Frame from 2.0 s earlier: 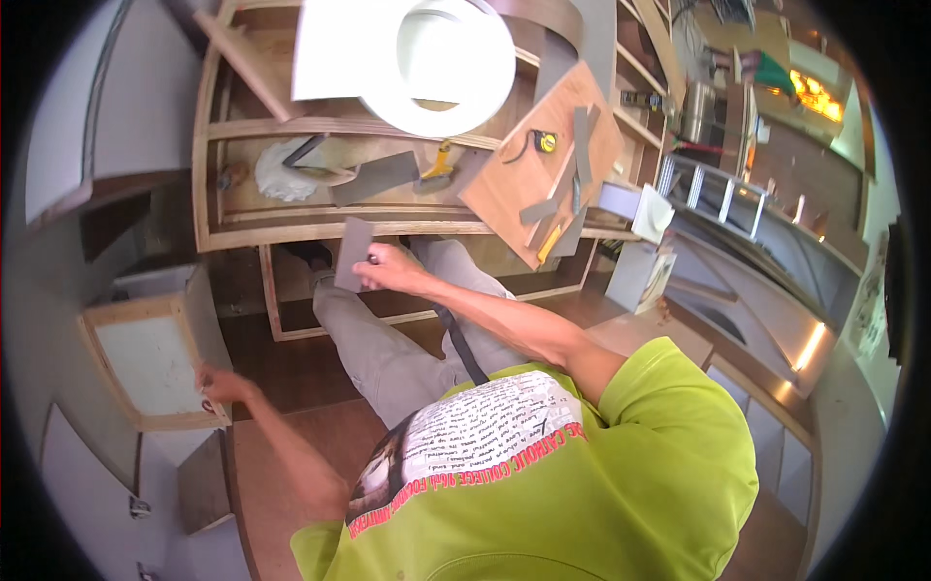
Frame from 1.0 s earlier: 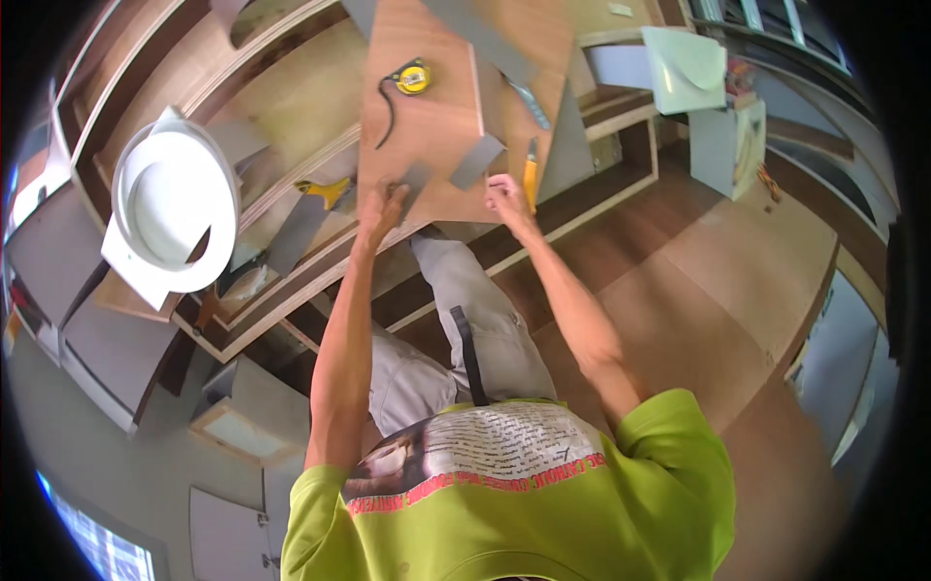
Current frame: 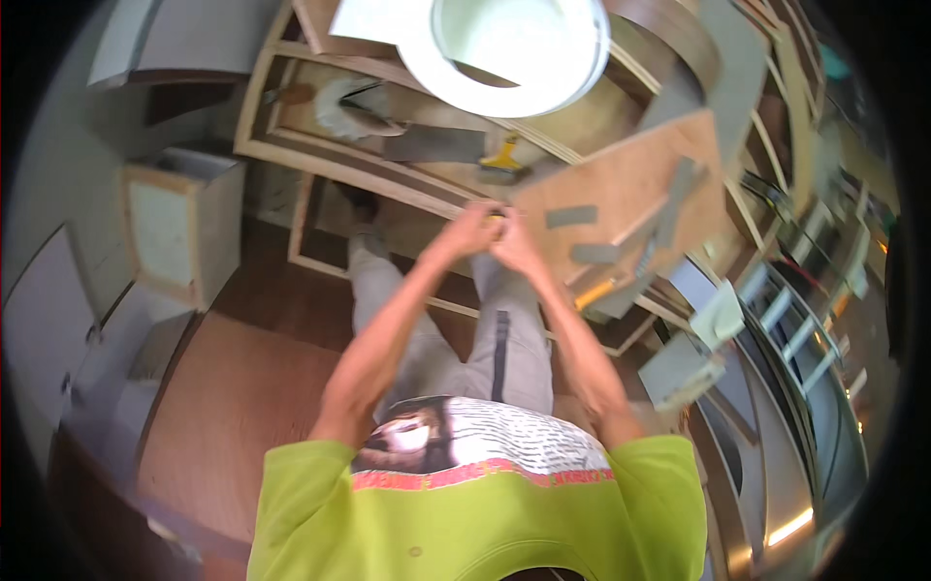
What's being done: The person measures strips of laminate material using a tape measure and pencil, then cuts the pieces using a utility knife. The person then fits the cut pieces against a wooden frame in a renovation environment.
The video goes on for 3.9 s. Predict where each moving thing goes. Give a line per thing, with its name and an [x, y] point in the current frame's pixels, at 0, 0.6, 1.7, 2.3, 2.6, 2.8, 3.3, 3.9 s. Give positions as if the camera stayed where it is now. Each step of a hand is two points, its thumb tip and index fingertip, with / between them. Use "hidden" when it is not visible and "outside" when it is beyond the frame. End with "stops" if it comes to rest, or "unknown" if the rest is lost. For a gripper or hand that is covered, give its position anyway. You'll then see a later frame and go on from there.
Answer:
yellow and black tape measure: [496, 219] [285, 244] [131, 231] [142, 222] [134, 238] [163, 242] [365, 246] [481, 274]
left hand: [502, 223]/[503, 210] [318, 242]/[317, 230] [142, 208]/[148, 210] [149, 209]/[151, 212] [142, 219]/[150, 218] [173, 225]/[185, 227] [372, 230]/[374, 242] [477, 253]/[469, 261]
right hand: [487, 236]/[498, 209] [314, 238]/[325, 233] [222, 171]/[230, 162] [256, 170]/[263, 164] [292, 190]/[303, 183] [358, 202]/[366, 198] [559, 218]/[570, 237] [553, 197]/[552, 211]

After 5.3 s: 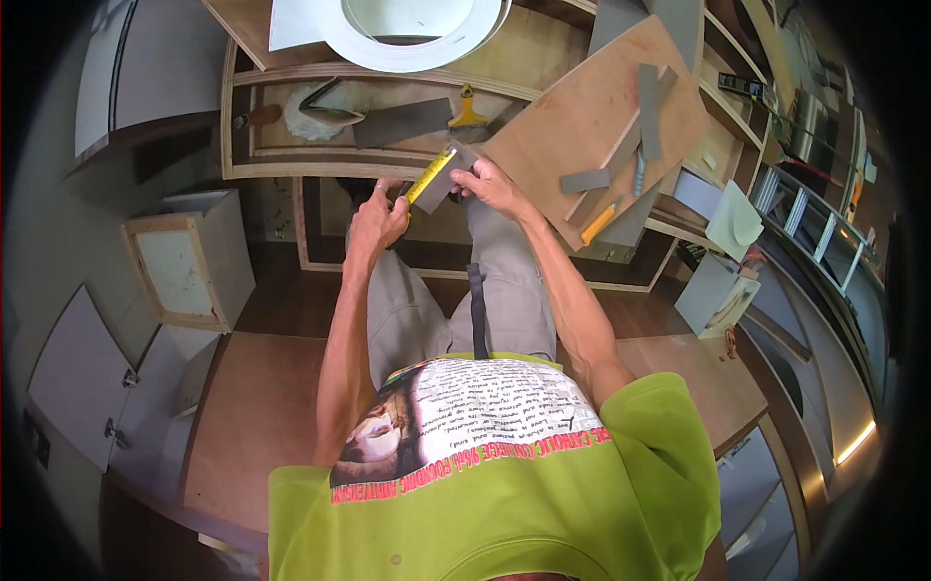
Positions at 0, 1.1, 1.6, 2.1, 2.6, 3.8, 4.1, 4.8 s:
grey laminate strip: [444, 177] [469, 156] [480, 177] [496, 173] [511, 145] [530, 133] [527, 133] [533, 137]
yellow and black tape measure: [397, 215] [424, 203] [424, 221] [433, 191] [451, 151] [459, 151] stops
yellow pencil: hidden hidden hidden hidden [763, 232] [561, 148] stops
left hand: [401, 200]/[396, 187] [431, 185]/[427, 186] [446, 191]/[437, 197] [463, 172]/[451, 172] [475, 139]/[463, 139] [489, 140]/[474, 139] [485, 138]/[473, 134] [492, 142]/[482, 139]
right hand: [452, 174]/[452, 176] [470, 156]/[465, 155] [514, 149]/[514, 139] [761, 514]/[768, 517] [798, 288]/[800, 273] [539, 143]/[544, 134] stops

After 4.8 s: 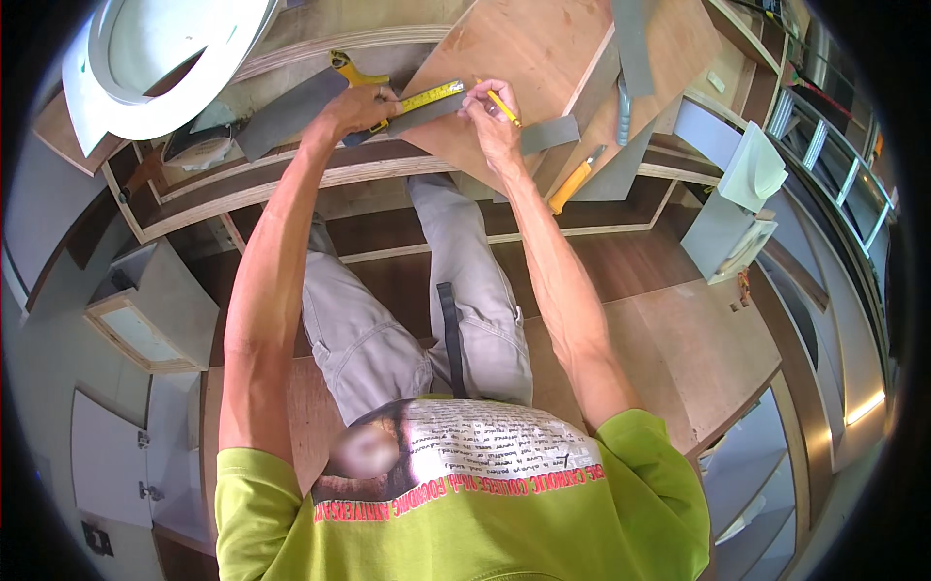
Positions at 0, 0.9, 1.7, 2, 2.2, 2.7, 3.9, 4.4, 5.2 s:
grey laminate strip: [428, 110] [426, 106] [419, 114] [418, 113] [418, 115] [424, 114] [431, 112] [459, 115] [382, 161]
yellow and black tape measure: [365, 131] [368, 123] [375, 120] [376, 121] [378, 122] [386, 117] [384, 110] [381, 93] [461, 106]
yellow pencil: [502, 106] [511, 82] [476, 81] [474, 83] [473, 82] [473, 83] [481, 108] [517, 116] [445, 135]
left hand: [400, 109]/[391, 105] [396, 104]/[388, 101] [387, 103]/[378, 103] [391, 105]/[380, 105] [394, 106]/[382, 106] [391, 101]/[382, 103] [400, 109]/[389, 105] [407, 83]/[383, 81] [388, 195]/[359, 144]
right hand: [465, 100]/[476, 88] [496, 67]/[486, 65] [449, 87]/[450, 85] [448, 88]/[449, 86] [448, 88]/[450, 87] [447, 88]/[450, 85] [469, 106]/[473, 110] [492, 122]/[500, 129] [419, 153]/[425, 146]

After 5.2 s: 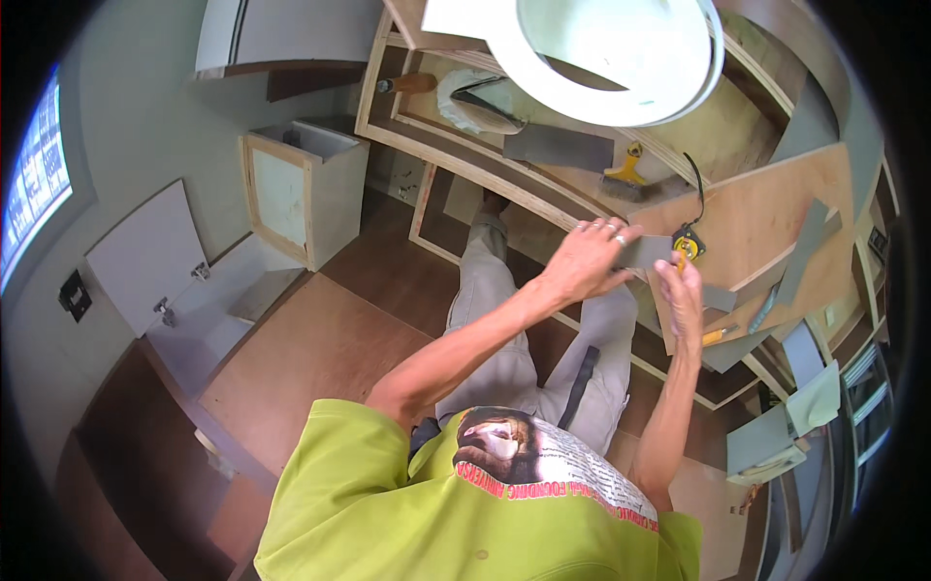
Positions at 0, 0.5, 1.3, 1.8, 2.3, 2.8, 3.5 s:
grey laminate strip: [642, 251] [445, 189] [320, 150] [304, 177] [301, 191] [297, 187] [293, 195]
yellow pencil: [681, 263] [575, 187] [450, 133] [432, 127] [414, 143] [424, 155] [419, 162]
left hand: [628, 274]/[637, 230] [454, 214]/[437, 176] [330, 165]/[318, 144] [315, 185]/[303, 174] [312, 199]/[301, 190] [310, 197]/[296, 186] [304, 203]/[291, 194]
right hand: [661, 262]/[662, 259] [552, 199]/[549, 197] [437, 145]/[434, 142] [428, 147]/[427, 146] [413, 160]/[411, 161] [420, 170]/[420, 171] [417, 178]/[417, 178]

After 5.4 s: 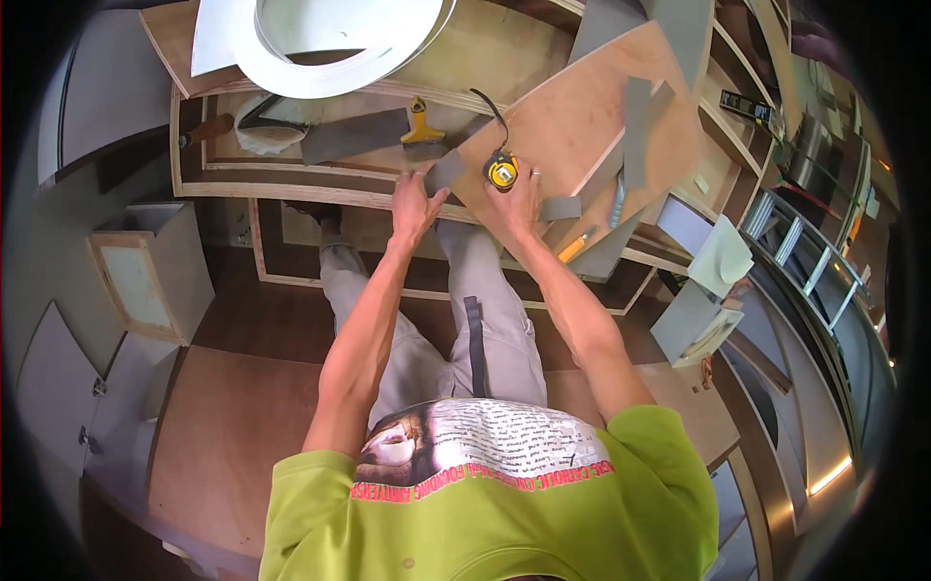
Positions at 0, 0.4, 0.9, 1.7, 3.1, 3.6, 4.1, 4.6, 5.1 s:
grey laminate strip: [444, 173] [473, 167] [463, 172] [463, 172] [463, 172] [463, 172] [463, 172] [470, 175] [500, 195]
yellow and black tape measure: [502, 173] [532, 206] [327, 271] [128, 326] [71, 273] [98, 290] [243, 262] [465, 261] [508, 270]
yellow pencil: [532, 177] [478, 201] [401, 238] [189, 243] [288, 228] [315, 234] [475, 193] [498, 168] [531, 211]
left hand: [446, 193]/[429, 163] [475, 189]/[459, 156] [375, 262]/[375, 231] [187, 301]/[197, 302] [86, 271]/[80, 281] [120, 286]/[122, 289] [276, 252]/[285, 262] [433, 226]/[440, 244] [470, 238]/[473, 253]
right hand: [489, 185]/[519, 160] [516, 214]/[551, 198] [385, 268]/[393, 243] [183, 267]/[193, 260] [271, 236]/[283, 232] [300, 236]/[311, 237] [462, 188]/[474, 188] [477, 172]/[485, 174] [514, 212]/[515, 213]

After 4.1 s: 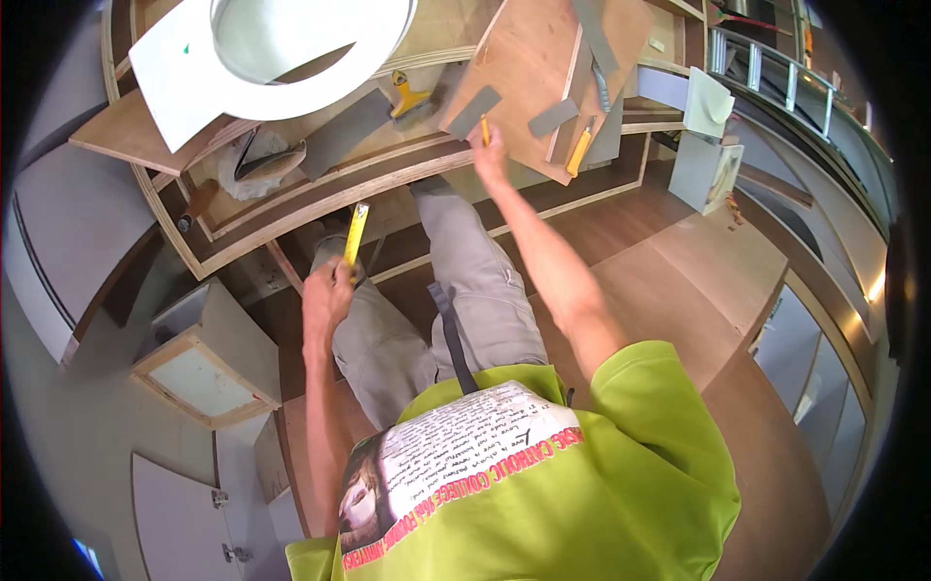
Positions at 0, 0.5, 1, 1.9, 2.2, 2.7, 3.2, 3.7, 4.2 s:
grey laminate strip: [474, 112] [480, 116] [528, 121] [621, 124] [681, 248] [599, 375] [701, 375] [752, 485] [743, 457]
yellow and black tape measure: [346, 276] [481, 204] [507, 200] [534, 184] [530, 239] [458, 281] [507, 300] [535, 359] [509, 339]
yellow pencil: [484, 131] [494, 101] [548, 126] [641, 104] [694, 169] [679, 230] [768, 260] [845, 421] [845, 486]
left hand: [342, 263]/[351, 268] [472, 173]/[483, 186] [507, 169]/[514, 182] [559, 132]/[550, 131] [582, 187]/[562, 168] [519, 241]/[513, 212] [576, 270]/[557, 220] [648, 344]/[619, 268] [625, 324]/[592, 228]
right hand: [471, 132]/[481, 127] [478, 112]/[485, 112] [535, 132]/[535, 133] [630, 121]/[617, 116] [671, 189]/[658, 179] [639, 261]/[629, 250] [771, 271]/[717, 262] [863, 434]/[844, 402] [825, 517]/[839, 491]

